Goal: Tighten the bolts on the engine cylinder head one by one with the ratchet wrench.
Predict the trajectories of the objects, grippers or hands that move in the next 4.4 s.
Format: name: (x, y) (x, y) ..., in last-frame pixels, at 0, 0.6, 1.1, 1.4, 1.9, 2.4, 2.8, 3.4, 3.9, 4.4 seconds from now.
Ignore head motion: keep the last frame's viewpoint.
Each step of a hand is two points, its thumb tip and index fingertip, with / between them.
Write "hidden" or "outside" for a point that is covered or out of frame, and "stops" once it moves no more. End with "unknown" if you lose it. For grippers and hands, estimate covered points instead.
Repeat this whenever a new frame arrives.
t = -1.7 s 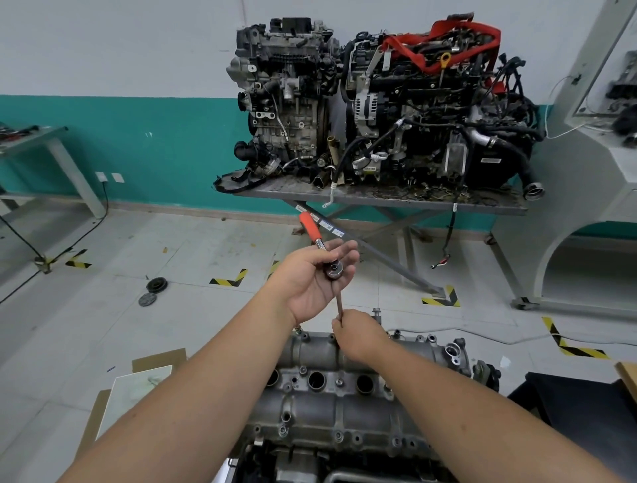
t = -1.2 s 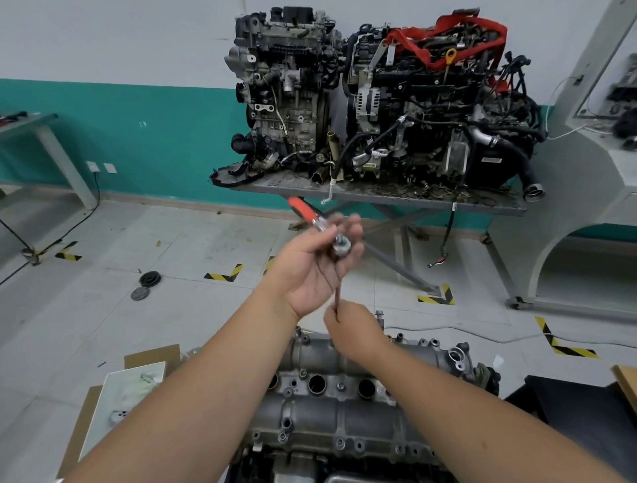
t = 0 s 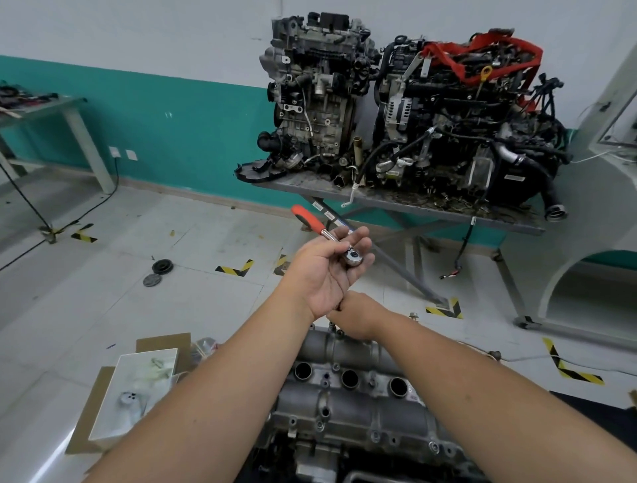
red-handled ratchet wrench with extension bar: (328, 236) (347, 229) (371, 238) (382, 278) (323, 259) (385, 244) (340, 283) (343, 239) (361, 256) (301, 267)
left hand: (350, 245)/(351, 231) (358, 243)/(365, 239) (365, 248)/(361, 257) (385, 277)/(357, 266) (346, 235)/(373, 249) (329, 284)/(333, 287) (328, 319)/(320, 315) (332, 319)/(323, 318) (328, 317)/(318, 316) (331, 315)/(324, 310)
right hand: (331, 309)/(337, 316) (334, 313)/(341, 319) (331, 312)/(340, 324) (329, 309)/(333, 324) (372, 254)/(353, 254) (348, 227)/(338, 235) (326, 256)/(321, 242) (329, 250)/(324, 254) (331, 240)/(326, 230) (319, 262)/(318, 252)

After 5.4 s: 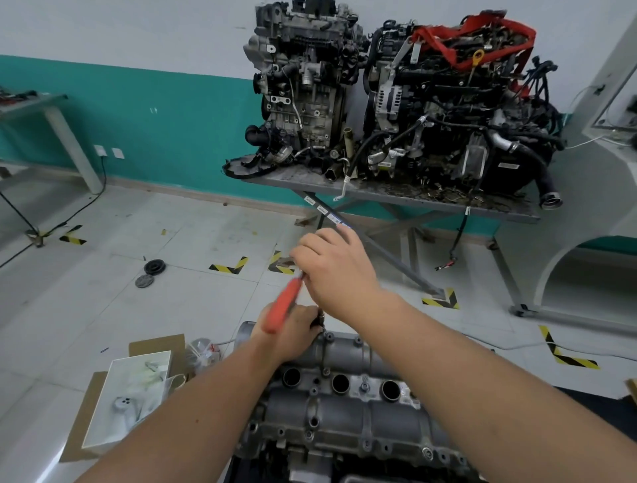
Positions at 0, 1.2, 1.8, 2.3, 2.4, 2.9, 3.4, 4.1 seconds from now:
red-handled ratchet wrench with extension bar: (300, 277) (297, 271) (296, 249) (356, 262) (335, 278) (302, 280) (303, 271) (364, 252)
right hand: (308, 264)/(299, 258) (306, 268)/(302, 251) (303, 246)/(321, 265) (326, 237)/(314, 227) (312, 250)/(306, 237) (304, 278)/(292, 242) (299, 273)/(283, 233) (334, 230)/(321, 231)

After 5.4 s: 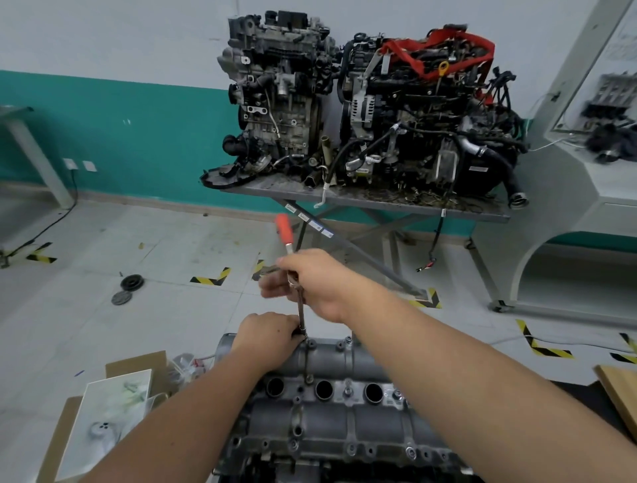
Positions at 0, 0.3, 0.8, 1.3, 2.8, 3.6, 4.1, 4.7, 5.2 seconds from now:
red-handled ratchet wrench with extension bar: (290, 249) (315, 279) (278, 280) (283, 249) (284, 248) (272, 288) (270, 259) (317, 289) (271, 286)
right hand: (279, 262)/(272, 272) (297, 261)/(285, 242) (277, 282)/(270, 242) (284, 257)/(282, 274) (284, 259)/(280, 271) (278, 281)/(273, 256) (277, 255)/(292, 276) (298, 264)/(290, 247) (271, 288)/(258, 244)

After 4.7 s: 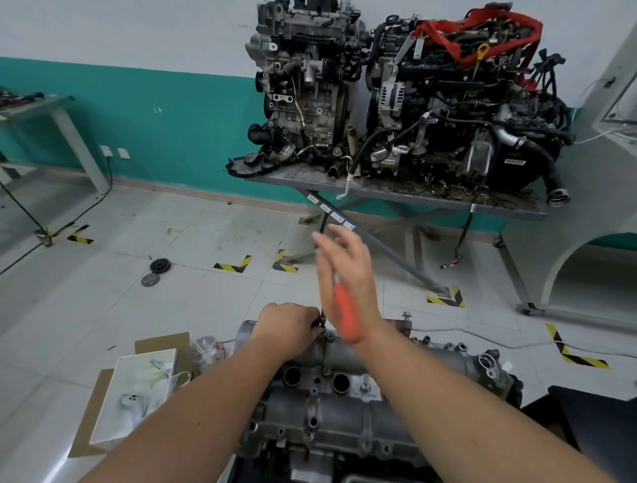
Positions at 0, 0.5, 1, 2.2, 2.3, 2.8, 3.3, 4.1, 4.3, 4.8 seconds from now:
red-handled ratchet wrench with extension bar: (337, 282) (292, 276) (297, 248) (304, 278) (296, 275) (356, 256) (297, 278) (309, 244) (367, 258) (295, 277)
right hand: (320, 256)/(312, 238) (292, 278)/(280, 234) (305, 247)/(312, 263) (311, 273)/(294, 244) (305, 270)/(292, 247) (310, 245)/(317, 250) (305, 274)/(302, 262) (300, 256)/(297, 266) (322, 239)/(327, 243) (308, 267)/(310, 261)

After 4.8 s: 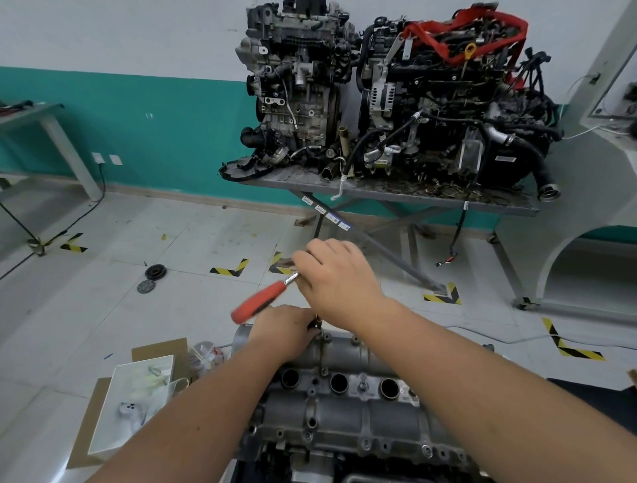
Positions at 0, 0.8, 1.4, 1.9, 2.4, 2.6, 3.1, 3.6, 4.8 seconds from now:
red-handled ratchet wrench with extension bar: (291, 279) (307, 241) (299, 280) (295, 276) (309, 242) (361, 252) (295, 285) (285, 283) (315, 288)
right hand: (303, 269)/(304, 263) (302, 259)/(294, 264) (304, 276)/(298, 254) (304, 273)/(297, 254) (306, 256)/(300, 262) (327, 241)/(328, 242) (306, 277)/(296, 257) (286, 281)/(276, 255) (322, 272)/(309, 268)

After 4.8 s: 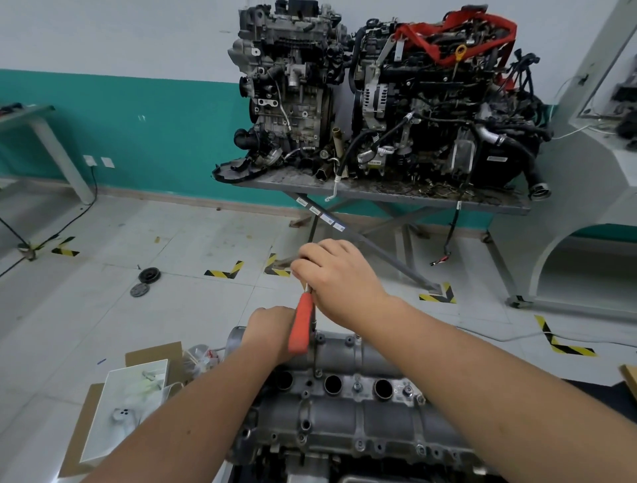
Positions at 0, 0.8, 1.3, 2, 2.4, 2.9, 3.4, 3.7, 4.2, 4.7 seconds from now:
red-handled ratchet wrench with extension bar: (308, 290) (280, 285) (270, 257) (293, 314) (352, 267) (302, 246) (326, 241) (283, 267) (284, 265) (339, 259)
left hand: (309, 325)/(303, 316) (312, 323)/(303, 317) (296, 321)/(291, 329) (299, 325)/(299, 311) (313, 324)/(301, 319) (314, 324)/(302, 321) stops
right hand: (314, 273)/(301, 269) (270, 290)/(293, 284) (267, 252)/(292, 273) (272, 299)/(303, 291) (328, 242)/(297, 254) (291, 258)/(286, 255) (309, 237)/(304, 242) (280, 263)/(268, 276) (301, 272)/(291, 282) (303, 269)/(324, 263)

